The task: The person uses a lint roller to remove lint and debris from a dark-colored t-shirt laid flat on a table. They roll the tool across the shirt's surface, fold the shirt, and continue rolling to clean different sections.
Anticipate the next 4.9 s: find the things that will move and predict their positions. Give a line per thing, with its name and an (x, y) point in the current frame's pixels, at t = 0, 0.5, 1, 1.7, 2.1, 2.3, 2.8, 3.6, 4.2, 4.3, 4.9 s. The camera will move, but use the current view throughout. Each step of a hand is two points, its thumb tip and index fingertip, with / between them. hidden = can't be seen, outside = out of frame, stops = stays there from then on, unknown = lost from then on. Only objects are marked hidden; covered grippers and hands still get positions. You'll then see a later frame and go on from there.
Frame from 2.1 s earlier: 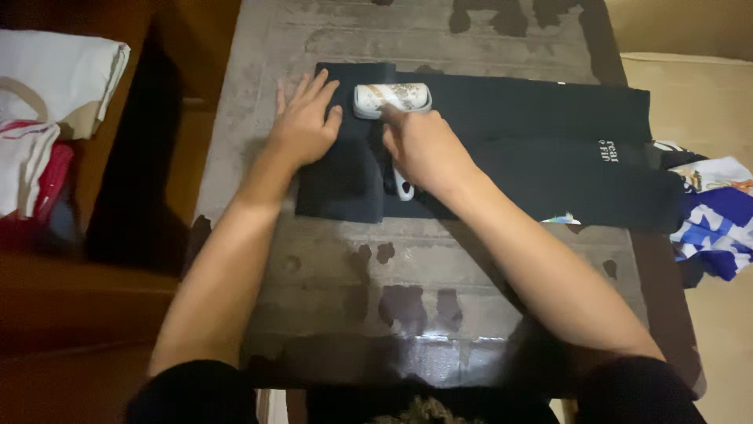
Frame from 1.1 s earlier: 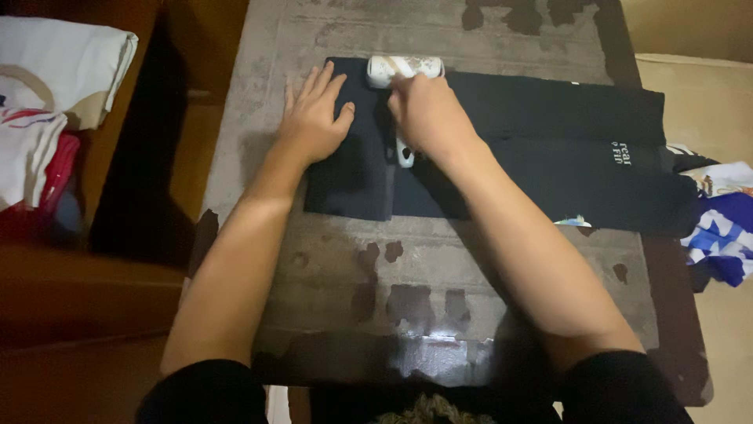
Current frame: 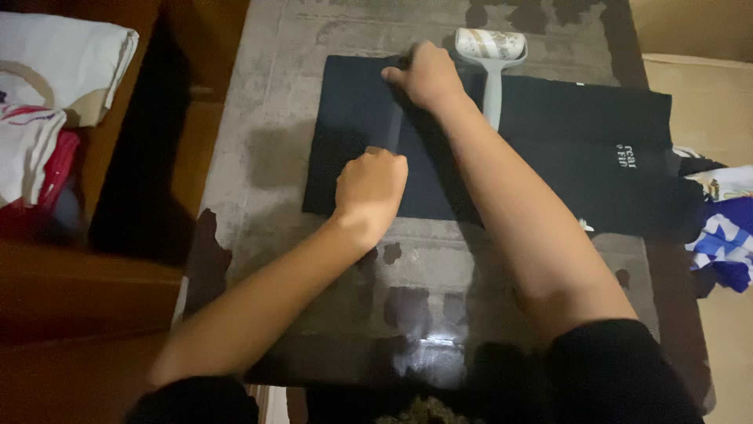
white lint roller: (491, 52) (491, 52) (491, 52) (491, 52) (491, 52) (491, 52) (491, 52) (457, 82) (447, 84) (441, 70) (441, 58)
dark t-shirt: (500, 139) (508, 141) (509, 141) (503, 151) (565, 142) (556, 149) stops
left hand: (378, 175)/(377, 178) (372, 156)/(365, 159) (371, 162)/(368, 153) (437, 152)/(428, 157) (457, 152)/(436, 154) (430, 122)/(421, 125) (383, 94)/(363, 57) (402, 148)/(385, 116) (392, 145)/(385, 109) stops
right hand: (387, 72)/(415, 63) (388, 45)/(406, 35) (380, 66)/(387, 45) (438, 70)/(438, 42) (449, 67)/(445, 39) (451, 61)/(446, 33) (401, 103)/(417, 60) (458, 122)/(466, 102) (444, 122)/(455, 110) (435, 109)/(447, 93) (431, 109)/(447, 75)

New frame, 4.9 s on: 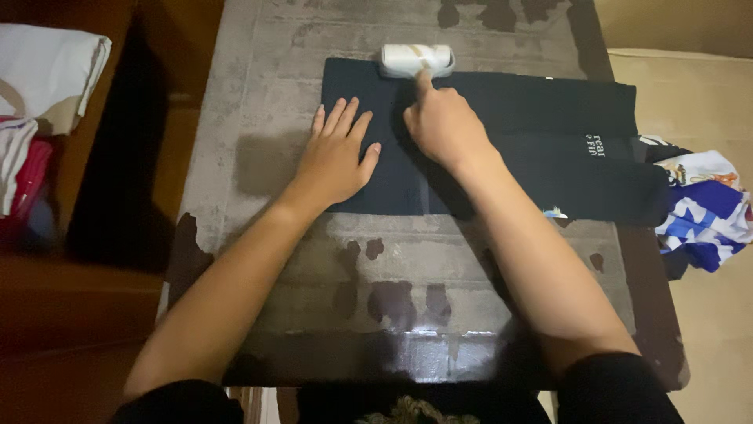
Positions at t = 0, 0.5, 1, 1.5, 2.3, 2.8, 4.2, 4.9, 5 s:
white lint roller: (416, 60) (423, 80) (417, 94) (419, 93) (380, 69) (378, 64) (374, 93) (330, 70) (331, 76)
left hand: (374, 148)/(366, 112) (376, 148)/(366, 113) (375, 149)/(365, 113) (359, 130)/(352, 103) (339, 128)/(331, 101) (339, 128)/(331, 101) (372, 143)/(355, 100) (334, 112)/(320, 73) (331, 116)/(318, 81)
right hand: (410, 110)/(425, 77) (416, 124)/(426, 105) (414, 137)/(426, 119) (414, 132)/(425, 118) (371, 112)/(386, 91) (365, 118)/(384, 86) (402, 93)/(400, 116) (398, 131)/(407, 97) (397, 131)/(406, 97)

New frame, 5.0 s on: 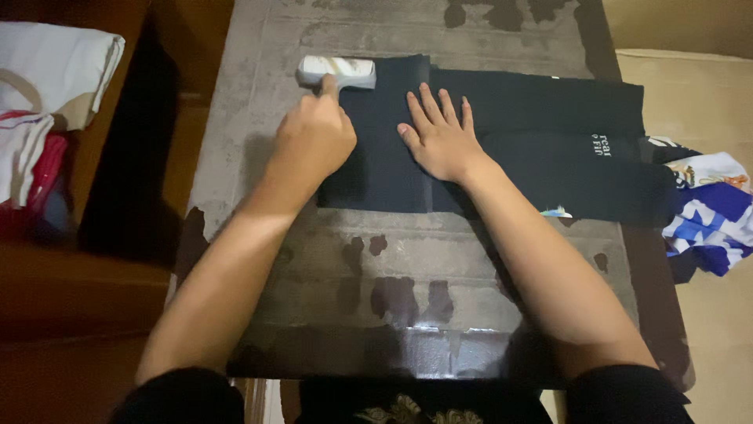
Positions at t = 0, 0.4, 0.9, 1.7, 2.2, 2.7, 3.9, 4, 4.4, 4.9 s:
white lint roller: (337, 72) (334, 66) (333, 79) (335, 84) (332, 105) (329, 129) (333, 107) (333, 114) (337, 97) (370, 81)
left hand: (336, 112)/(324, 76) (336, 102)/(323, 74) (333, 112)/(321, 87) (326, 124)/(318, 94) (328, 146)/(318, 115) (324, 171)/(315, 143) (335, 156)/(321, 120) (334, 159)/(317, 122) (339, 143)/(324, 107) (369, 129)/(354, 89)
right hand: (402, 127)/(412, 94) (398, 127)/(412, 93) (398, 127)/(410, 94) (398, 127)/(409, 88) (400, 126)/(399, 96) (401, 125)/(399, 94) (402, 126)/(399, 95) (402, 125)/(399, 94) (404, 120)/(411, 88) (426, 118)/(424, 90)

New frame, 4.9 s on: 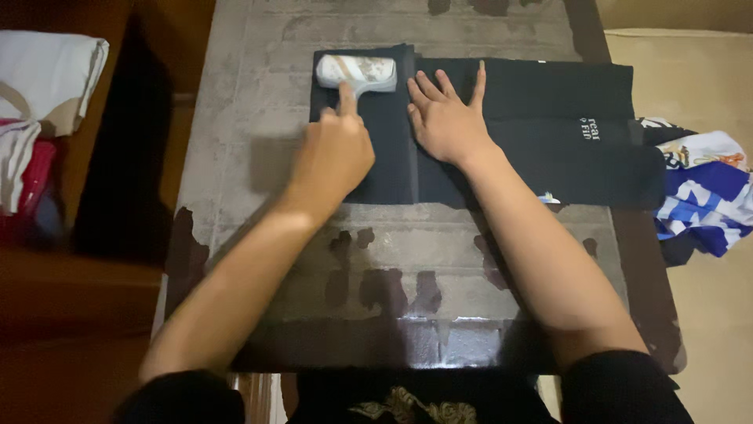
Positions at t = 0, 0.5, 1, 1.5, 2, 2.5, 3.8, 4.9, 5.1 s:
white lint roller: (355, 74) (355, 90) (353, 109) (353, 132) (353, 139) (356, 106) (391, 74) (387, 127) (389, 122)
left hand: (357, 124)/(340, 83) (362, 143)/(342, 101) (356, 165)/(338, 118) (355, 192)/(333, 141) (354, 195)/(333, 145) (361, 166)/(340, 119) (395, 130)/(381, 82) (387, 180)/(370, 131) (389, 175)/(372, 127)
right hand: (415, 110)/(413, 82) (415, 108)/(414, 79) (415, 107)/(413, 78) (404, 109)/(415, 77) (403, 110)/(413, 80) (404, 110)/(413, 80) (463, 86)/(464, 64) (460, 89)/(461, 62) (455, 95)/(441, 59)

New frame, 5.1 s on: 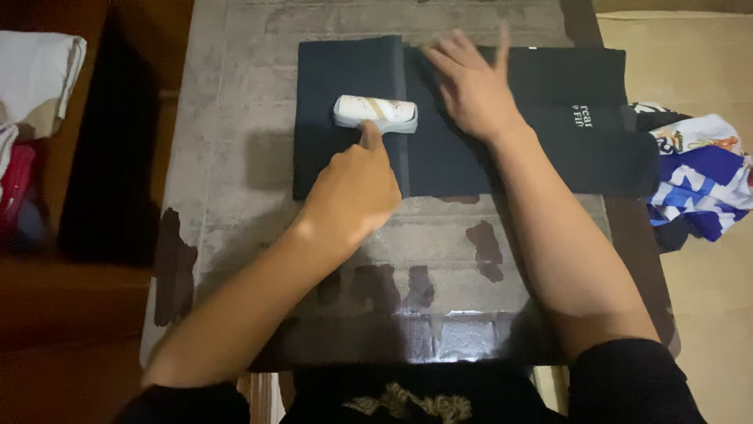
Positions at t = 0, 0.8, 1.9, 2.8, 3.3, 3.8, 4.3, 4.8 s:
white lint roller: (375, 114) (373, 134) (379, 92) (373, 83) (373, 100) (379, 123) (335, 59) (343, 66)
left hand: (377, 169)/(359, 120) (368, 189)/(352, 142) (383, 147)/(365, 101) (375, 136)/(359, 92) (369, 142)/(353, 107) (373, 179)/(360, 131) (337, 107)/(317, 70) (341, 109)/(329, 100)
right hand: (444, 84)/(428, 48) (440, 101)/(395, 79) (447, 87)/(422, 54) (449, 82)/(437, 46) (448, 84)/(436, 55) (446, 86)/(436, 57) (439, 75)/(434, 45) (502, 62)/(483, 31)

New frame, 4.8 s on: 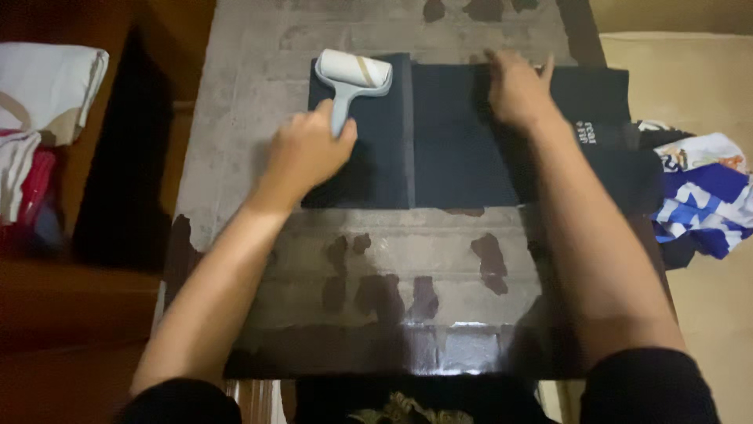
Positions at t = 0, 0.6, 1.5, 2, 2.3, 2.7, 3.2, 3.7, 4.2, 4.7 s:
white lint roller: (351, 78) (349, 69) (356, 38) (328, 55) (320, 104) (317, 130) (314, 145) (313, 144) (316, 116) (346, 110)
dark t-shirt: (476, 135) (482, 132) (477, 100) stops
left hand: (348, 120)/(337, 110) (305, 63)/(303, 43) (351, 88)/(323, 46) (317, 103)/(297, 63) (320, 150)/(307, 110) (318, 177)/(304, 137) (310, 195)/(295, 159) (312, 191)/(298, 156) (322, 167)/(306, 127) (352, 166)/(335, 120)
right hand: (506, 76)/(487, 46) (549, 69)/(542, 69) (441, 97)/(439, 77) (396, 152)/(393, 106) (395, 152)/(397, 106) (394, 152)/(395, 106) (396, 151)/(396, 107) (395, 154)/(395, 107) (395, 154)/(395, 107) (406, 135)/(400, 101)

